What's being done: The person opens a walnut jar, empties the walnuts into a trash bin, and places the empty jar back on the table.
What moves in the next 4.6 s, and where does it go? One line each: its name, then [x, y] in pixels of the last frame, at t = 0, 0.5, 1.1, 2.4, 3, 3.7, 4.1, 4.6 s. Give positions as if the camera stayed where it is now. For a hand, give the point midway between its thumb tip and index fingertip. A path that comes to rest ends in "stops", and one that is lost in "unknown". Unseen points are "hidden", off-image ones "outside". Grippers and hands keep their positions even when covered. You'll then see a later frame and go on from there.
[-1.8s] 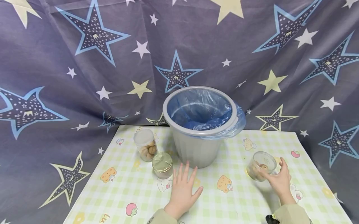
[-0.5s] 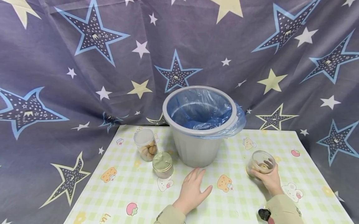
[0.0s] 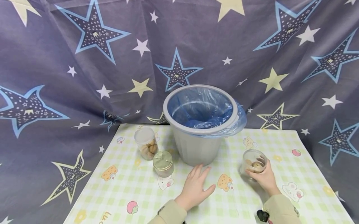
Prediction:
clear plastic jar: [252, 164] [243, 168] [238, 170] [230, 173] [227, 174] [224, 174] stops
clear round jar lid: [255, 160] [244, 164] [238, 167] [228, 170] [224, 172] [220, 171] [219, 171] [217, 169]
bunch of walnuts: [254, 166] [245, 168] [239, 171] [230, 176] [226, 177] [224, 176] [223, 176] [220, 173]
left hand: [207, 174] [215, 172] [223, 169] [231, 174] [227, 174] [221, 171] [222, 170] [220, 164]
right hand: [248, 162] [238, 165] [233, 168] [222, 173] [218, 174] [215, 173] [215, 173] [212, 170]

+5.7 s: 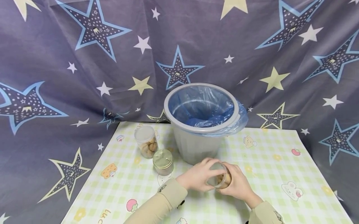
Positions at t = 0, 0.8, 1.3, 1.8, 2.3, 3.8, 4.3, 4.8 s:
left hand: [216, 179] [219, 169] [217, 181] [215, 183] [216, 180] [214, 181] [213, 180] [213, 177]

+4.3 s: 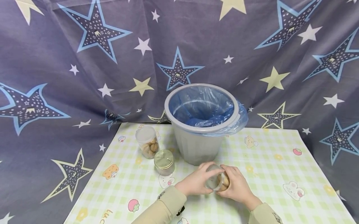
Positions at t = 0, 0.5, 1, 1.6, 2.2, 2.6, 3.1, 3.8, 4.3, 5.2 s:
clear plastic jar: [221, 180] [221, 179] [222, 179] [223, 177] [226, 175] [229, 173] [236, 172] [235, 172] stops
clear round jar lid: [213, 177] [214, 177] [214, 177] [212, 175] [208, 176] [212, 175] [214, 177] [210, 179] [206, 182] [206, 183]
bunch of walnuts: [224, 181] [224, 181] [224, 181] [225, 180] [228, 177] [231, 176] [237, 174] [236, 175] stops
left hand: [214, 180] [214, 177] [215, 175] [211, 171] [208, 174] [211, 172] [212, 174] [207, 176] [202, 177] [202, 181]
right hand: [214, 178] [213, 178] [214, 178] [215, 177] [220, 174] [224, 173] [230, 171] [230, 172] stops

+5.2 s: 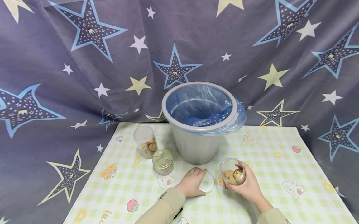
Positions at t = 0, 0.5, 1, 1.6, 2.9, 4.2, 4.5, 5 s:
clear plastic jar: [232, 173] [233, 173] [232, 174] [233, 174] [232, 175] [236, 175] [238, 173] [257, 150]
bunch of walnuts: [234, 175] [234, 176] [234, 176] [234, 177] [234, 177] [237, 178] [240, 175] [259, 153]
left hand: [201, 181] [201, 181] [201, 176] [195, 168] [164, 137] [187, 118] stops
right hand: [227, 172] [227, 173] [227, 173] [228, 174] [228, 175] [230, 175] [233, 172] [251, 152]

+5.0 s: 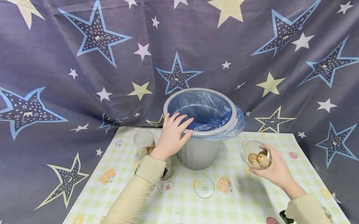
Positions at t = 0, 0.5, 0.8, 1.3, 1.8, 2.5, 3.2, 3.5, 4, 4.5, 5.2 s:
clear plastic jar: [256, 156] [265, 124] [261, 112] [246, 107] [237, 106] [232, 106] stops
bunch of walnuts: [257, 159] [267, 127] [264, 115] [252, 111] [239, 111] [235, 111] [231, 111] [230, 111] [231, 111] [230, 111] [227, 111]
right hand: [250, 157] [258, 127] [254, 116] [241, 110] [233, 107] [230, 106] stops

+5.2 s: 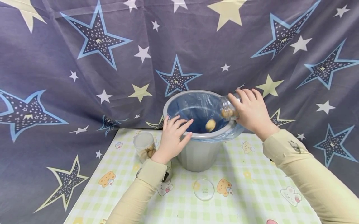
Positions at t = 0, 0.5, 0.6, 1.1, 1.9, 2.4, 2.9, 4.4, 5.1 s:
clear plastic jar: [231, 106] [231, 107] [231, 107] [232, 107] [240, 107] [247, 114] [253, 124] [244, 157] [242, 163]
right hand: [229, 107] [229, 107] [229, 107] [231, 107] [238, 109] [242, 116] [247, 127] [240, 156] [239, 158]

